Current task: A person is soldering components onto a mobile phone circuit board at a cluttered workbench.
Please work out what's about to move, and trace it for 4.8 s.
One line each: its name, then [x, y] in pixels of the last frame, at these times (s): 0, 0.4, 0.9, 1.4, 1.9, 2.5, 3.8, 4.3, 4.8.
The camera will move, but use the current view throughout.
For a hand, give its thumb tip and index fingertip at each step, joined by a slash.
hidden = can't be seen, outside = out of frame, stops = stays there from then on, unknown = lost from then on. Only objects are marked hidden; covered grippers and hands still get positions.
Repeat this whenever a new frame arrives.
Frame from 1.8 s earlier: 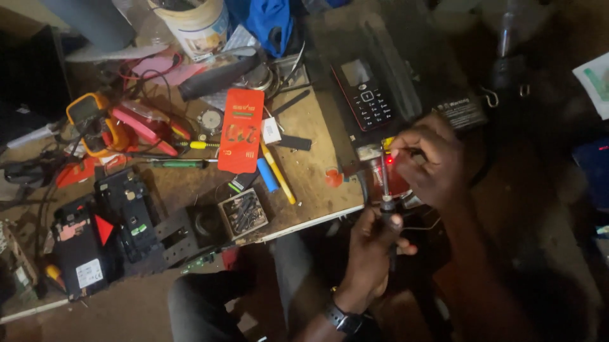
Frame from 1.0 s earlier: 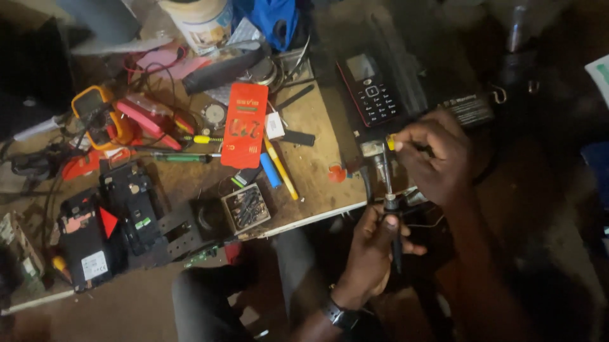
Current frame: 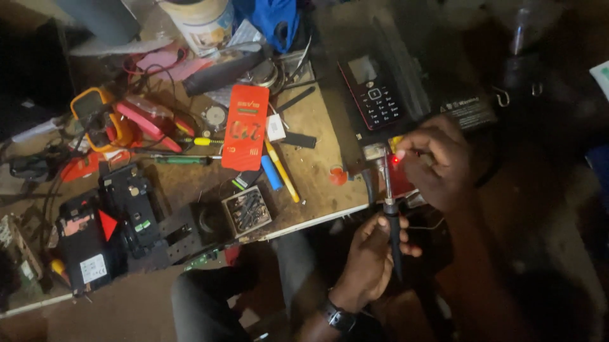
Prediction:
left hand: [385, 217]/[405, 223] [383, 219]/[407, 225] [385, 220]/[406, 228] [385, 228]/[402, 229] [390, 229]/[403, 230] [385, 228]/[402, 229] [392, 228]/[411, 225] [395, 221]/[403, 225] [402, 219]/[401, 220]

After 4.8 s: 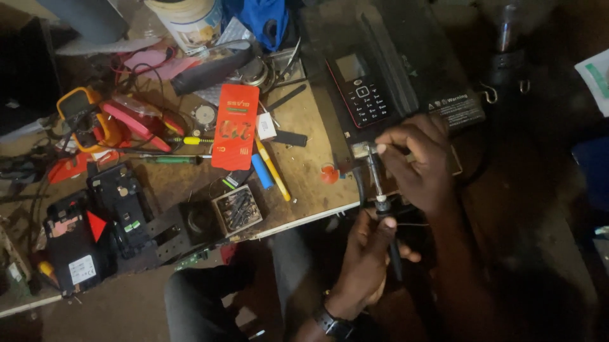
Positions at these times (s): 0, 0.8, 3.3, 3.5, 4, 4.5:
black-handled soldering iron: [383, 205] [380, 207] [331, 245] [374, 211] [347, 219] [362, 211]
left hand: [391, 217]/[391, 218] [397, 216]/[388, 217] [265, 313]/[275, 284] [257, 316]/[266, 302] [248, 327]/[260, 308] [124, 337]/[142, 324]
right hand: [382, 144]/[380, 143] [380, 142]/[379, 145] [366, 257]/[363, 283] [405, 230]/[385, 231] [365, 260]/[375, 230] [385, 217]/[365, 238]

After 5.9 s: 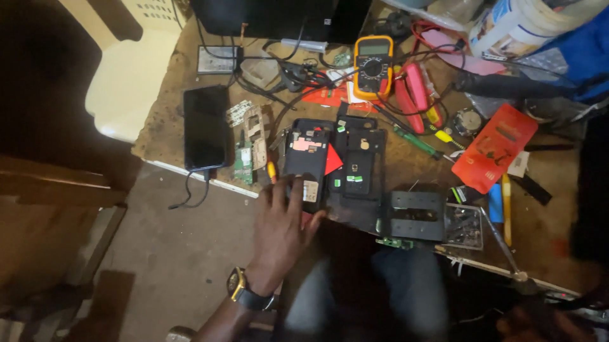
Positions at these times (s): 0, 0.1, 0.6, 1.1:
black-handled soldering iron: [521, 280] [520, 282] [521, 288] [527, 293]
left hand: [324, 212]/[302, 176] [322, 211]/[301, 180] [314, 209]/[294, 177] [337, 211]/[320, 181]
right hand: [563, 310]/[517, 310] [552, 310]/[516, 313] [555, 320]/[512, 324] [560, 323]/[517, 324]

